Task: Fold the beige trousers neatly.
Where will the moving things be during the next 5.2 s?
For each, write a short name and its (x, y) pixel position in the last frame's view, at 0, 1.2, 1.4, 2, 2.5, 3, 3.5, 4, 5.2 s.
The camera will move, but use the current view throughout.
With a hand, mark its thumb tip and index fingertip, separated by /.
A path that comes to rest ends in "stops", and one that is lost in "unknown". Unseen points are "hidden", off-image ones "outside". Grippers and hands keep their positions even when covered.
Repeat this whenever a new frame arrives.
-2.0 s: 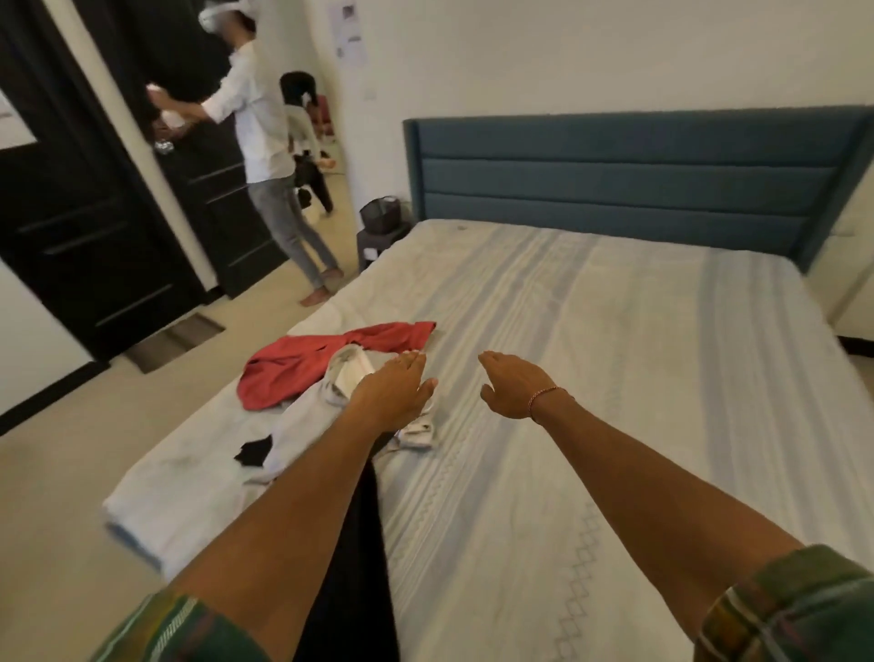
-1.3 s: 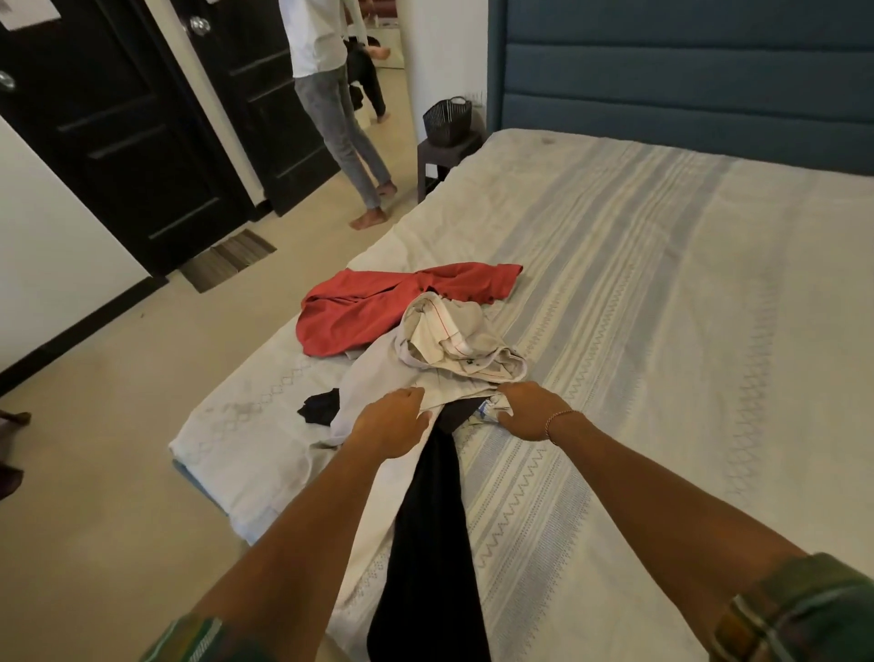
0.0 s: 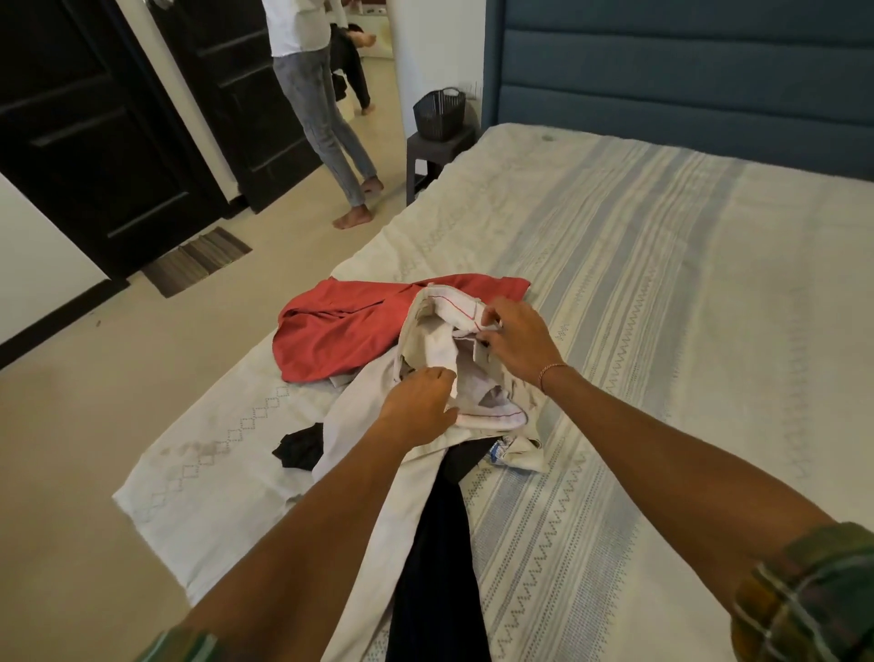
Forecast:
beige trousers: (423, 369) (712, 451) outside hidden hidden hidden hidden hidden hidden
left hand: (455, 404)/(448, 378) outside unknown
right hand: (483, 336)/(486, 325) outside unknown

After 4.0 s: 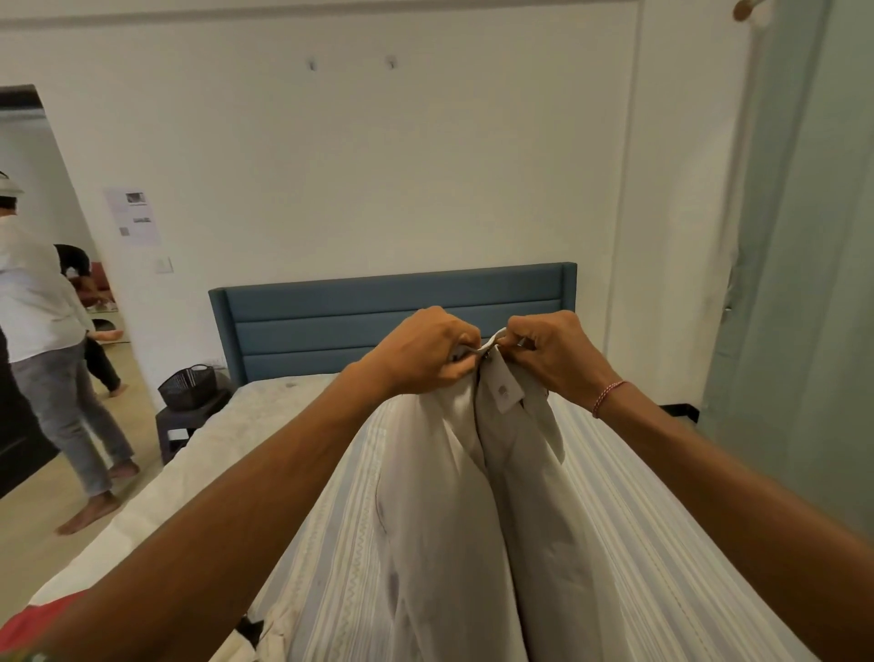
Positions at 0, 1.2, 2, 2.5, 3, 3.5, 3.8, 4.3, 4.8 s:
beige trousers: (485, 512) (476, 554) (477, 563) (485, 560) (474, 555) (473, 557) (474, 556) (489, 544) (486, 551)
left hand: (476, 352)/(468, 363) (471, 392)/(468, 401) (461, 386)/(465, 390) (470, 386)/(477, 401) (472, 378)/(472, 395) (473, 375)/(471, 383) (485, 384)/(481, 367) (444, 456)/(437, 437) (374, 438)/(353, 446)
right hand: (502, 345)/(512, 351) (491, 396)/(485, 389) (485, 419)/(478, 398) (493, 424)/(485, 393) (490, 422)/(488, 397) (486, 428)/(480, 402) (487, 412)/(474, 377) (492, 418)/(518, 411) (543, 425)/(549, 434)

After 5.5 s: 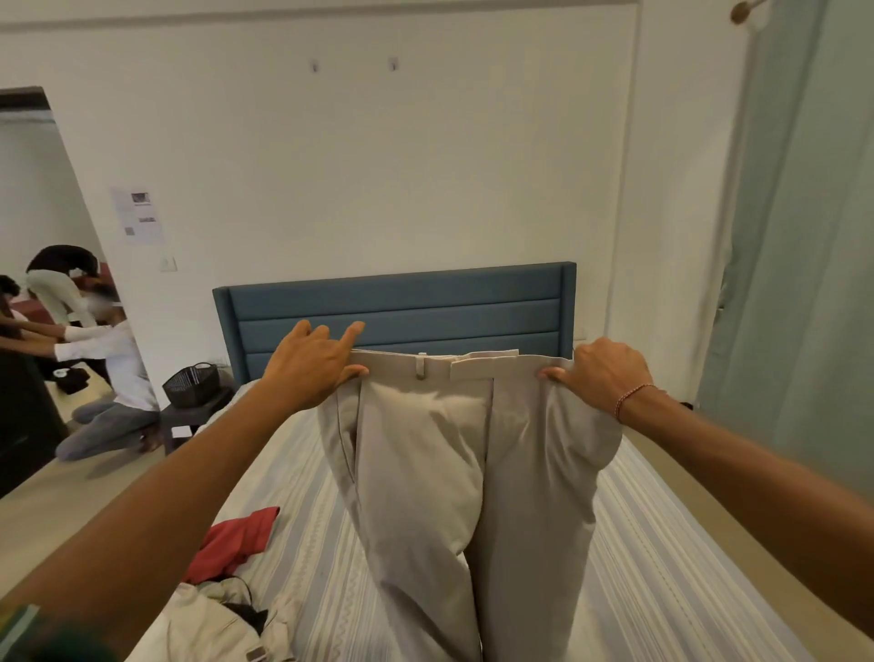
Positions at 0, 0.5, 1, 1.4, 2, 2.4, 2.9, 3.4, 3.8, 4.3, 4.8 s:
beige trousers: (478, 498) (457, 491) (435, 489) (475, 491) (494, 506) (494, 519) (506, 502) (469, 491) (472, 493) (465, 500) (455, 511)
left hand: (367, 361)/(355, 324) (370, 325)/(360, 329) (386, 310)/(374, 303) (428, 389)/(436, 360) (415, 415)/(424, 386) (454, 434)/(435, 418) (469, 440)/(449, 408) (415, 380)/(429, 354) (389, 388)/(397, 352) (451, 368)/(430, 344) (437, 354)/(426, 331)
right hand: (535, 369)/(587, 379) (525, 400)/(562, 388) (465, 375)/(481, 393) (482, 325)/(465, 339) (498, 346)/(490, 362) (514, 337)/(491, 346) (523, 340)/(513, 344) (506, 409)/(513, 346) (488, 358)/(482, 334) (457, 350)/(451, 326) (523, 457)/(504, 501)

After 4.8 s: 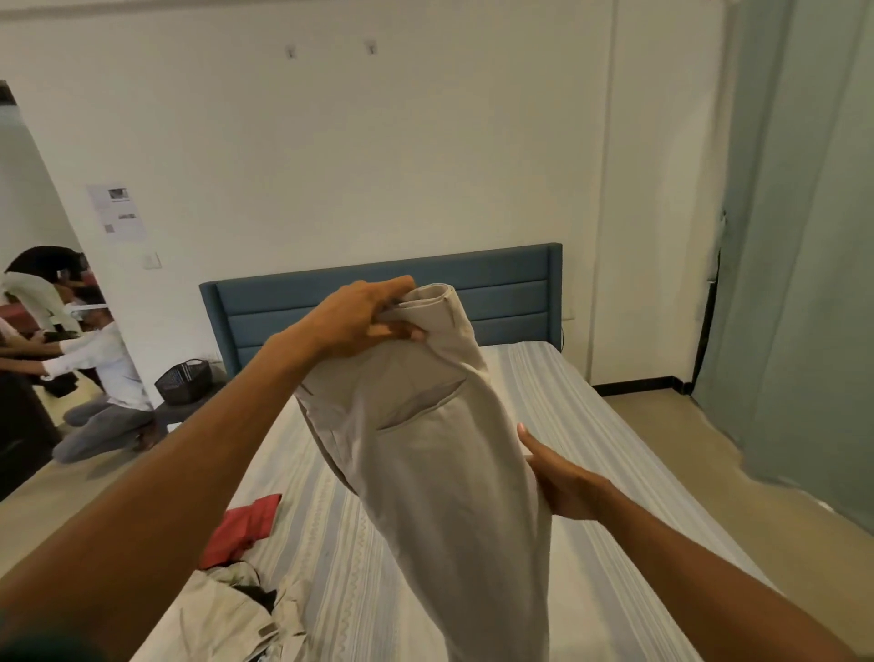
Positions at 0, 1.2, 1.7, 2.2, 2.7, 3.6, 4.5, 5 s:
beige trousers: (451, 478) (486, 595) (586, 580) (682, 557) outside outside outside outside
black trousers: (259, 596) (259, 596) (259, 596) (259, 596) (259, 596) (259, 596) outside outside
cream trousers: (218, 621) (218, 621) (218, 621) (218, 621) (218, 621) (218, 621) outside (175, 661)
left hand: (428, 330)/(416, 310) (375, 355)/(341, 325) (408, 371)/(369, 333) (476, 440)/(469, 451) outside outside outside outside
right hand: (514, 427)/(498, 470) (610, 440)/(566, 459) (729, 480)/(672, 431) (780, 359)/(794, 354) outside/(502, 660) (434, 661)/(442, 648) outside outside

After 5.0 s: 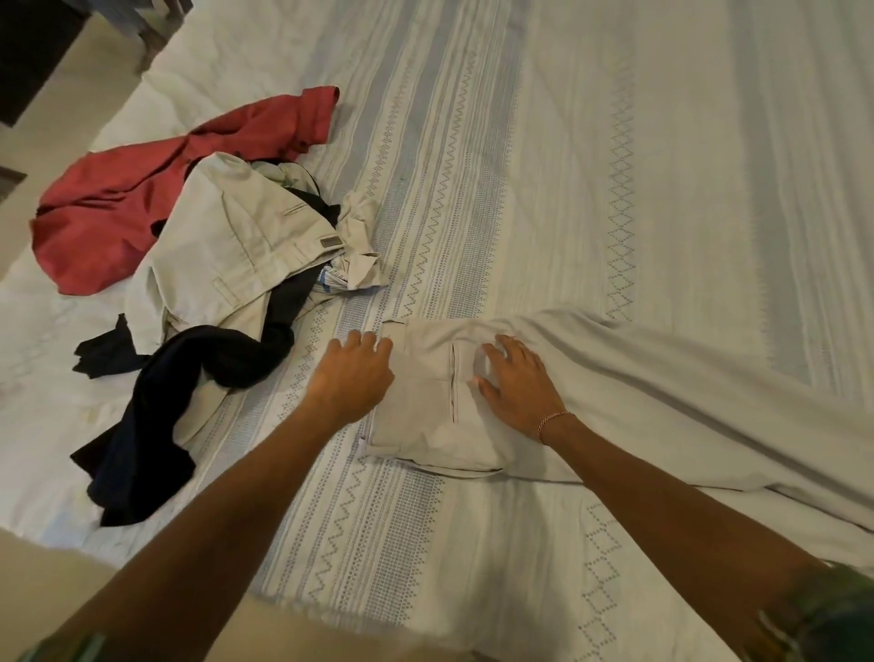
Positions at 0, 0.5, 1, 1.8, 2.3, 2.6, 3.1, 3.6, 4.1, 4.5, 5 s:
beige trousers: (615, 410) (615, 410) (615, 410) (615, 410) (627, 429) (659, 426) (657, 419) (666, 422) (671, 416) (666, 425) (675, 414)
left hand: (384, 365)/(375, 352) (476, 404)/(449, 351) (484, 405)/(449, 351) outside outside outside outside outside outside (746, 267)/(710, 245) (828, 392)/(783, 384)
right hand: (479, 377)/(488, 344) (539, 396)/(565, 355) (638, 422)/(659, 382) outside outside outside outside outside outside outside outside

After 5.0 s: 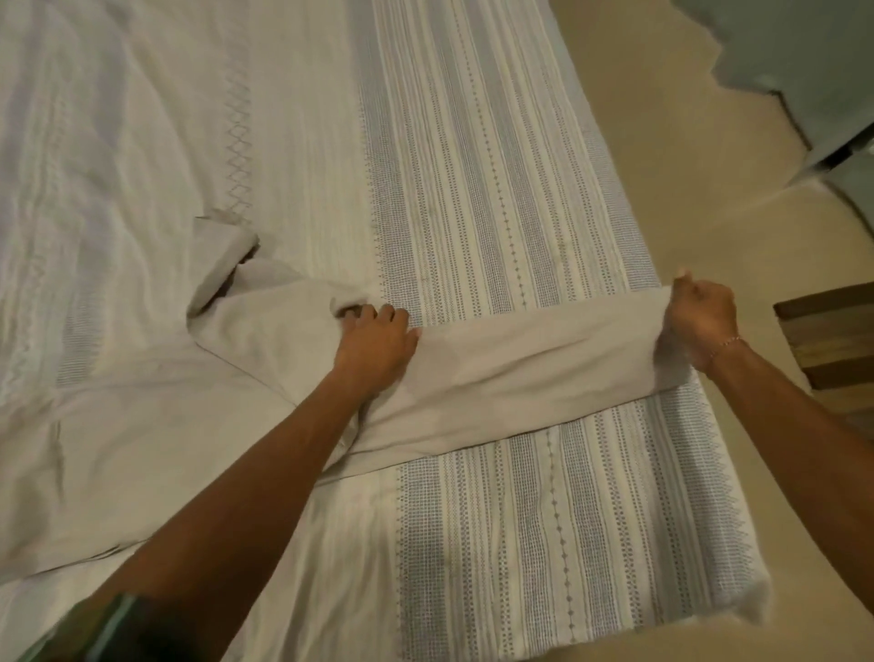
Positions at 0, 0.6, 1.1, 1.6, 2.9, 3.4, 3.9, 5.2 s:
beige trousers: (280, 403) (286, 383) (293, 396) (293, 396) (230, 400) (296, 388) (310, 398) (310, 404)
left hand: (413, 329)/(392, 331) (401, 304)/(398, 303) (479, 385)/(453, 335) (442, 372)/(416, 335) (526, 383)/(538, 362) (450, 428)/(444, 417) (454, 448)/(446, 441) (434, 451)/(415, 453)
right hand: (680, 268)/(667, 305) (652, 294)/(663, 286) (513, 375)/(516, 328) (563, 312)/(597, 288) (638, 265)/(544, 258) (656, 322)/(652, 318) (674, 364)/(671, 368) (526, 372)/(531, 331)

